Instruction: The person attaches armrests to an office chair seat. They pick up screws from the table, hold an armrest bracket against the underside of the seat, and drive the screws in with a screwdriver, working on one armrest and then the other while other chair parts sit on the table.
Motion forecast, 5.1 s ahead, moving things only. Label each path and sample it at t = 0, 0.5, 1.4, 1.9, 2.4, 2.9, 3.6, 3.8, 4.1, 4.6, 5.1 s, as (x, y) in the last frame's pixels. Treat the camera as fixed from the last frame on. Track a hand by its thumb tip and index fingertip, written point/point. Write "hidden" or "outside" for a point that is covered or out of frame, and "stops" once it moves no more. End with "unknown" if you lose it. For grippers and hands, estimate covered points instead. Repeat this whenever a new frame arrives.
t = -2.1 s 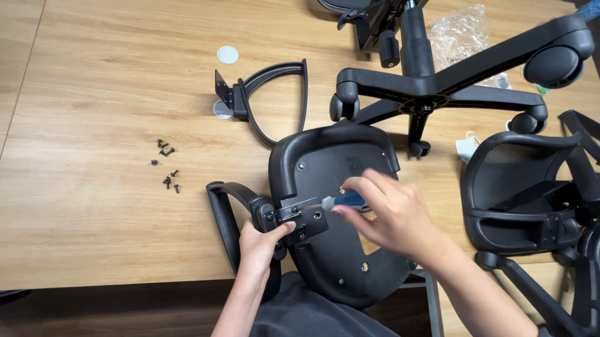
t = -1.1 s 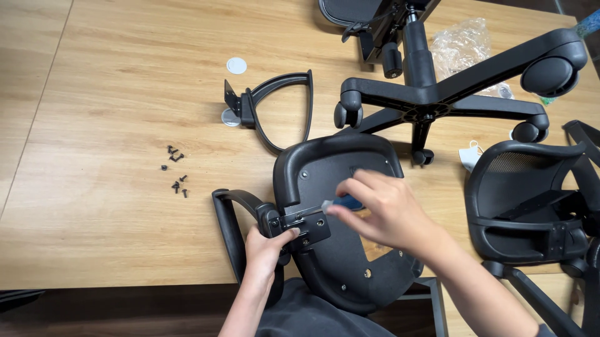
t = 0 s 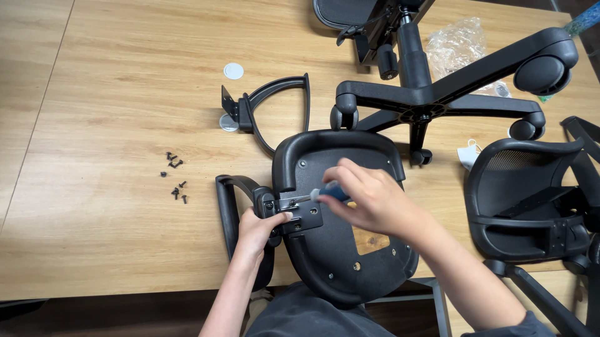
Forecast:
blue and gray screwdriver: (324, 193) (322, 196) (324, 194) (321, 194) (322, 190) (324, 189) (325, 190) (326, 191) (335, 201) (341, 199) (336, 196)
right hand: (327, 202)/(327, 179) (320, 203)/(325, 186) (323, 201)/(330, 180) (320, 204)/(323, 185) (316, 199)/(326, 180) (316, 195)/(327, 178) (322, 198)/(326, 181) (324, 198)/(334, 182) (337, 210)/(343, 194) (341, 209)/(344, 187) (341, 207)/(339, 189)

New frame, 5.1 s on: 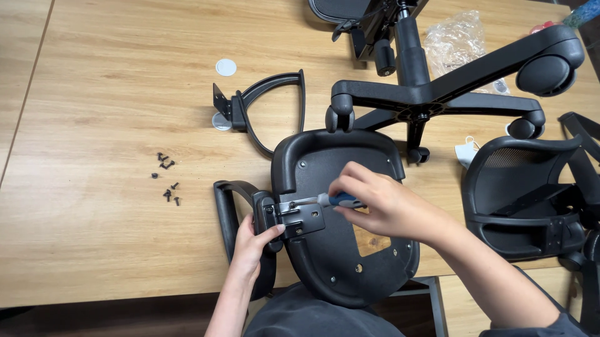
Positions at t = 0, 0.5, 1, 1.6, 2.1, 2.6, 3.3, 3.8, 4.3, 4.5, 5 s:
blue and gray screwdriver: (333, 199) (331, 196) (330, 200) (332, 203) (326, 202) (326, 198) (353, 190) (354, 194) (340, 180) (306, 179) (307, 193)
black chair seat: (343, 216) (343, 216) (343, 216) (345, 219) (341, 217) (338, 216) (338, 215) (341, 216) (329, 213) stops
small black screw: (292, 204) (289, 204) (289, 204) (295, 205) (288, 205) (287, 205) (275, 204) stops
small black screw: (174, 185) (174, 185) (174, 185) (174, 185) (174, 185) (174, 185) (174, 185) (174, 185) (174, 185) (176, 181) (179, 169)
left hand: (282, 228)/(272, 212) (281, 228)/(271, 214) (281, 227)/(272, 214) (284, 228)/(274, 211) (277, 229)/(269, 212) (277, 227)/(269, 213) (266, 222)/(262, 208) (266, 222)/(262, 209) (221, 208)/(221, 203) (176, 187)/(170, 183) (188, 175)/(185, 171)
right hand: (337, 211)/(336, 193) (329, 201)/(340, 185) (326, 208)/(332, 199) (335, 216)/(334, 197) (322, 211)/(328, 201) (321, 202)/(332, 193) (352, 194)/(361, 183) (355, 198)/(364, 187) (343, 181)/(351, 169) (313, 180)/(322, 169) (313, 198)/(325, 187)

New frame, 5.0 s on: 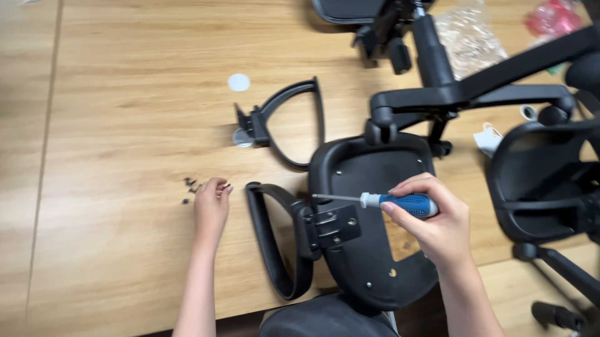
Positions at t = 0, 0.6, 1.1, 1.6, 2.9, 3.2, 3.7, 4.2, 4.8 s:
blue and gray screwdriver: (380, 200) (448, 213) (448, 219) (449, 209) (492, 199) (537, 212) (599, 248) (599, 227) (555, 207)
small black screw: (225, 186) (363, 210) (364, 214) (377, 214) (504, 224) (504, 224) (504, 224) (530, 202) (501, 213)
left hand: (229, 190)/(226, 187) (351, 213)/(351, 204) (348, 215)/(351, 209) (357, 215)/(356, 205) (410, 228)/(414, 217) (419, 225)/(421, 223) (468, 218)/(467, 212) (464, 209)/(465, 199) (453, 216)/(457, 201)
right hand: (387, 205)/(398, 192) (462, 217)/(472, 208) (461, 228)/(474, 216) (465, 212)/(473, 201) (501, 200)/(514, 193) (545, 214)/(563, 209) outside (599, 228)/outside (557, 208)/(571, 202)

